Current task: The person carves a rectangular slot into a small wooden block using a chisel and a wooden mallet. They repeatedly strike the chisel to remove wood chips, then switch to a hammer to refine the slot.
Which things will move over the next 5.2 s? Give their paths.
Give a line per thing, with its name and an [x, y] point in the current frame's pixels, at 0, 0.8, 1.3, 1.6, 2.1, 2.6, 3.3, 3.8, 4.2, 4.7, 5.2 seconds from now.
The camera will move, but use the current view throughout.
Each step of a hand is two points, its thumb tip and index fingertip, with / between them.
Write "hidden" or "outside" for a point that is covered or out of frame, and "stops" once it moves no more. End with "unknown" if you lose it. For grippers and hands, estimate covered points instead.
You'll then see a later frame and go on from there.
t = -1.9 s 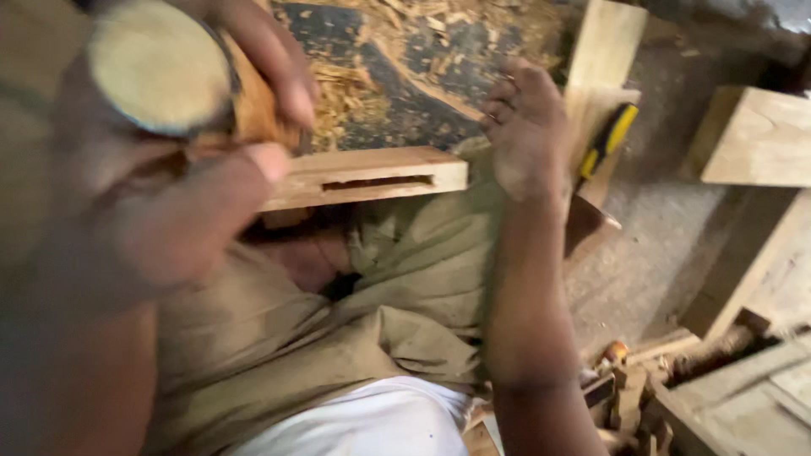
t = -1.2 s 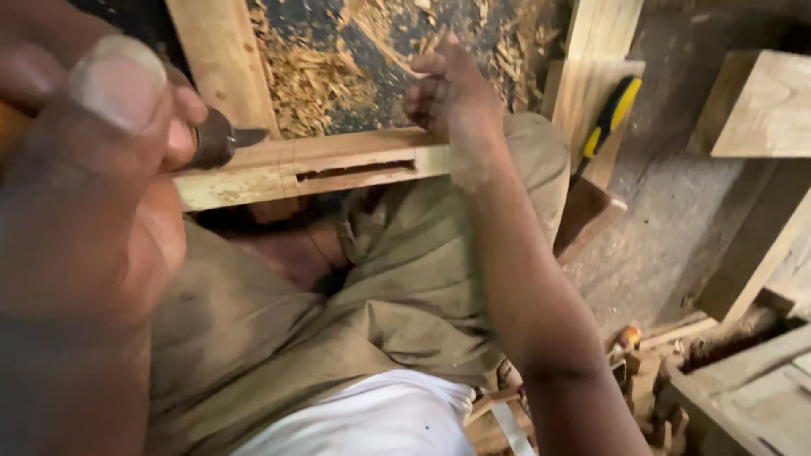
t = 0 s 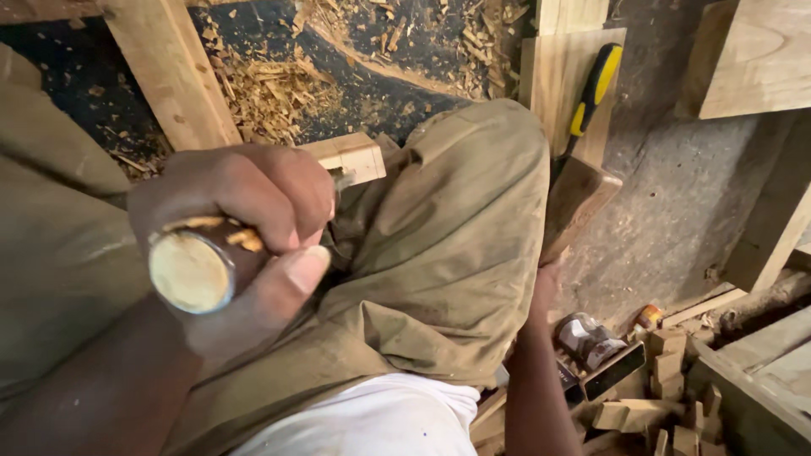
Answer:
wooden-handled chisel with metal ring: [231, 247] [223, 235] [224, 251] [227, 265] [264, 271] [247, 149] [288, 230] [326, 222] [295, 208] [305, 175] [308, 178]
club-shaped wooden mallet: [570, 215] [602, 278] [548, 267] [549, 265] [543, 256] [597, 319] [572, 408] outside outside outside outside
left hand: [325, 251]/[283, 246] [302, 221]/[265, 236] [302, 233]/[269, 248] [312, 239]/[274, 257] [344, 239]/[308, 254] [326, 140]/[300, 152] [340, 168]/[352, 153] [406, 213]/[378, 210] [373, 200]/[374, 195] [381, 179]/[352, 193] [389, 180]/[360, 198]
right hand: [526, 249]/[556, 245] [510, 301]/[537, 256] [493, 282]/[538, 242] [492, 281]/[534, 242] [489, 279]/[534, 240] [489, 283]/[528, 243] [647, 324]/outside [615, 331]/[810, 294] [625, 368]/[787, 306] [610, 352]/[688, 297] [676, 396]/[803, 370]

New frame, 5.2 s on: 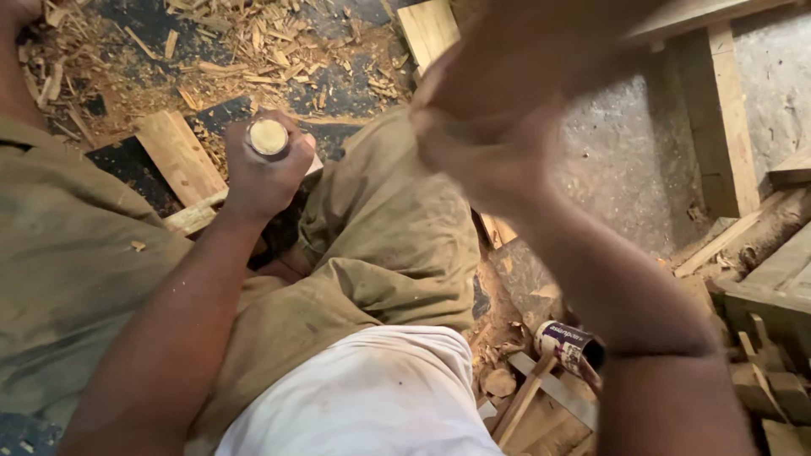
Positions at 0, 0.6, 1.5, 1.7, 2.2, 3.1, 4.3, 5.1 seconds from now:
wooden-handled chisel with metal ring: [269, 142] [272, 153] [279, 148] [277, 150] [183, 157] [214, 150] [227, 133] [255, 135]
club-shaped wooden mallet: [532, 57] [311, 100] [658, 61] [494, 57] [434, 177] [432, 166] [468, 139] [287, 91]
left hand: [313, 134]/[301, 148] [314, 139]/[305, 144] [317, 147]/[305, 158] [314, 150]/[304, 161] [244, 142]/[228, 156] [260, 140]/[238, 146] [275, 122]/[260, 130] [295, 139]/[289, 116]
right hand: [426, 115]/[444, 68] [425, 136]/[427, 94] [456, 150]/[469, 93] [418, 137]/[426, 102] [447, 254]/[456, 224] [441, 241]/[442, 215] [445, 236]/[449, 222] [406, 114]/[381, 43]

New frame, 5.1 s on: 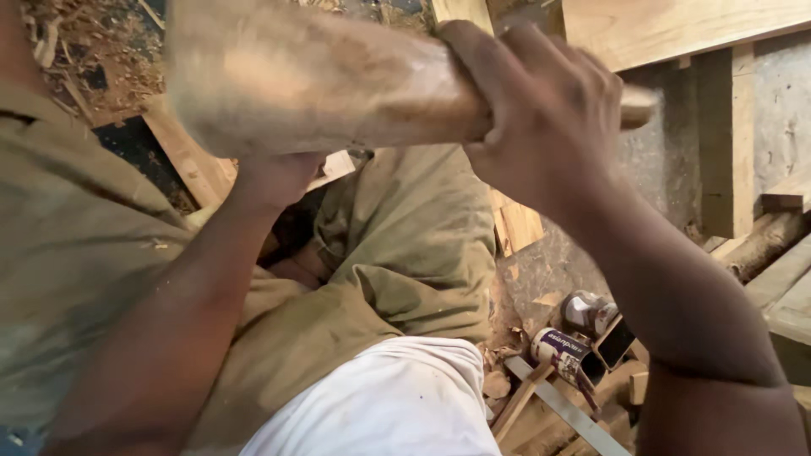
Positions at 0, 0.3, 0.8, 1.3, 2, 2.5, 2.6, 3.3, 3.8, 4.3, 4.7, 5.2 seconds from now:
wooden-handled chisel with metal ring: [300, 127] [311, 128] [317, 132] [322, 135] [321, 137] [320, 138] [318, 145] [271, 171] [268, 168] [288, 183] [286, 175] [291, 183]
club-shaped wooden mallet: [355, 86] [491, 57] [371, 96] [536, 70] [371, 108] [497, 67] [712, 118] [460, 178] [452, 176] [448, 176] stops
left hand: [342, 133]/[339, 108] [352, 133]/[339, 140] [361, 138]/[348, 126] [362, 145]/[349, 141] [360, 156]/[352, 141] [353, 154]/[340, 153] [349, 174]/[340, 165] [310, 186]/[299, 173] [305, 179]/[294, 170] [329, 189]/[315, 177] [322, 182]/[311, 172] [325, 189]/[315, 179]
right hand: [478, 120]/[472, 44] [465, 119]/[473, 42] [485, 132]/[481, 61] [505, 140]/[515, 101] [481, 151]/[483, 87] [490, 157]/[508, 88] [599, 175]/[628, 87] [469, 260]/[478, 218] [466, 257]/[472, 216] [462, 256]/[472, 208] stops

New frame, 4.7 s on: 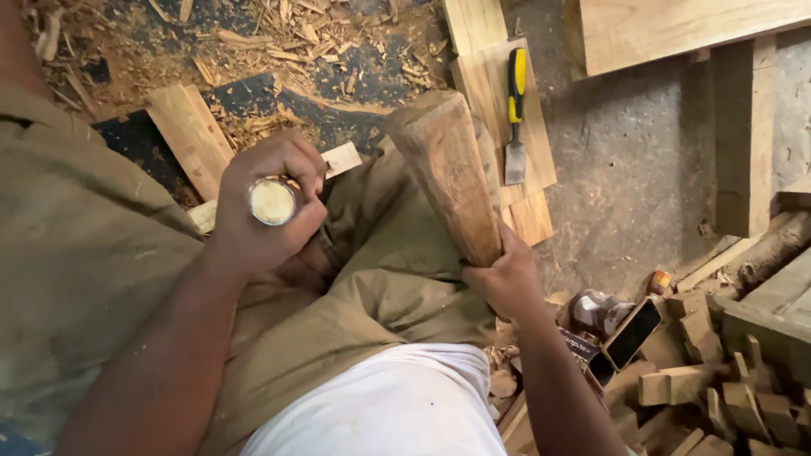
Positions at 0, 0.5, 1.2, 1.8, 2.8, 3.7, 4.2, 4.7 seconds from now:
wooden-handled chisel with metal ring: [278, 198] [283, 207] [311, 211] [302, 181] [315, 144] [319, 136] [304, 146] [324, 170]
club-shaped wooden mallet: [452, 184] [449, 182] [426, 159] [389, 130] [619, 119] [767, 124] [488, 93] [475, 169]
left hand: [317, 204]/[305, 195] [321, 211]/[309, 203] [349, 208]/[342, 194] [335, 178]/[326, 150] [340, 165]/[343, 133] [348, 157]/[340, 147] [332, 163]/[322, 145] [330, 179]/[325, 162]
right hand: [468, 270]/[480, 220] [467, 272]/[482, 217] [466, 239]/[490, 193] [493, 208]/[525, 148] [480, 198]/[503, 157] [592, 203]/[623, 132] [492, 212]/[512, 158] [474, 270]/[479, 240]

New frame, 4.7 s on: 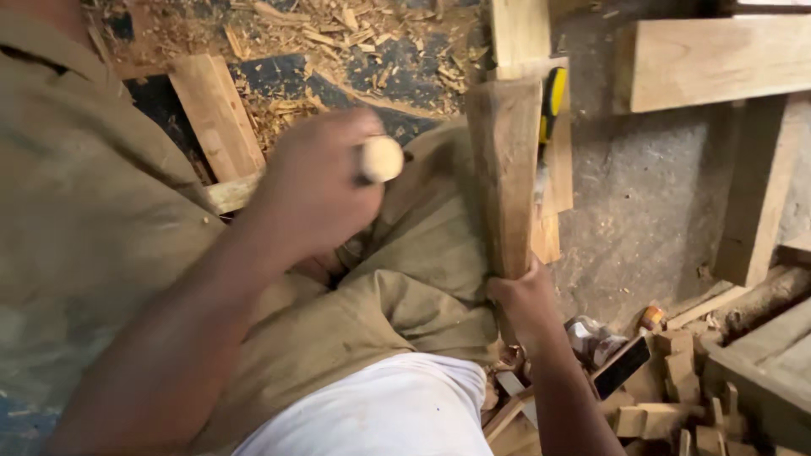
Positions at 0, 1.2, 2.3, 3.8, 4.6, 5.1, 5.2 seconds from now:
wooden-handled chisel with metal ring: [370, 162] [341, 228] [369, 145] [375, 128] [383, 102] stops
club-shaped wooden mallet: [507, 184] [513, 178] [681, 123] outside outside outside outside
left hand: [373, 172]/[373, 154] [377, 229]/[368, 221] [393, 170]/[396, 148] [392, 158]/[397, 136] [399, 139]/[403, 120] stops
right hand: [490, 285]/[498, 256] [488, 280]/[494, 255] [543, 245]/[608, 192] [608, 257]/[674, 154] outside [731, 271]/[750, 224] outside

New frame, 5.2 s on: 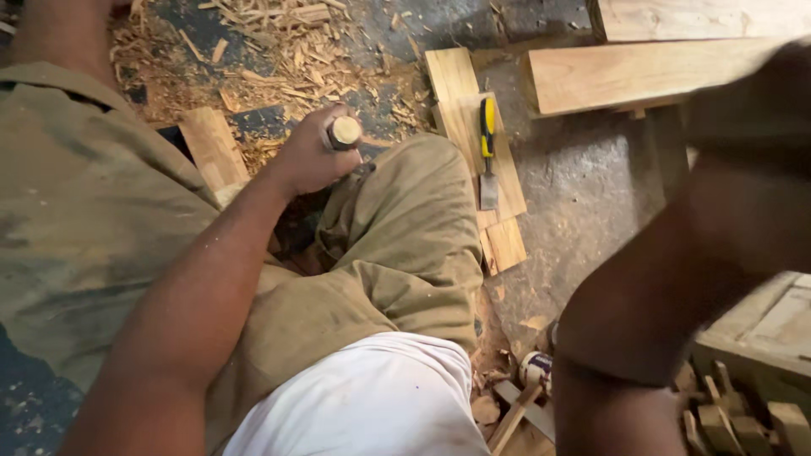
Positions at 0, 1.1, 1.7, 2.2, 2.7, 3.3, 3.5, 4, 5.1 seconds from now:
wooden-handled chisel with metal ring: [341, 134] [305, 156] [211, 128] [240, 159] [277, 174] [349, 150] hidden hidden hidden
club-shaped wooden mallet: [760, 101] [464, 167] [476, 194] [469, 188] [466, 185] [531, 122] [389, 136] [393, 142] [393, 175]
left hand: [358, 160]/[356, 144] [327, 183]/[323, 173] [258, 150]/[237, 130] [281, 160]/[265, 159] [305, 184]/[296, 169] [369, 176]/[368, 150] [372, 175]/[370, 150] [374, 176]/[378, 150] [364, 195]/[363, 173]
right hand: [659, 143]/[661, 128] [469, 268]/[477, 241] [458, 287]/[461, 279] [462, 283]/[463, 277] [460, 278]/[458, 272] [471, 252]/[472, 238] [512, 191]/[527, 158] [516, 199]/[523, 171] [491, 230]/[505, 199]

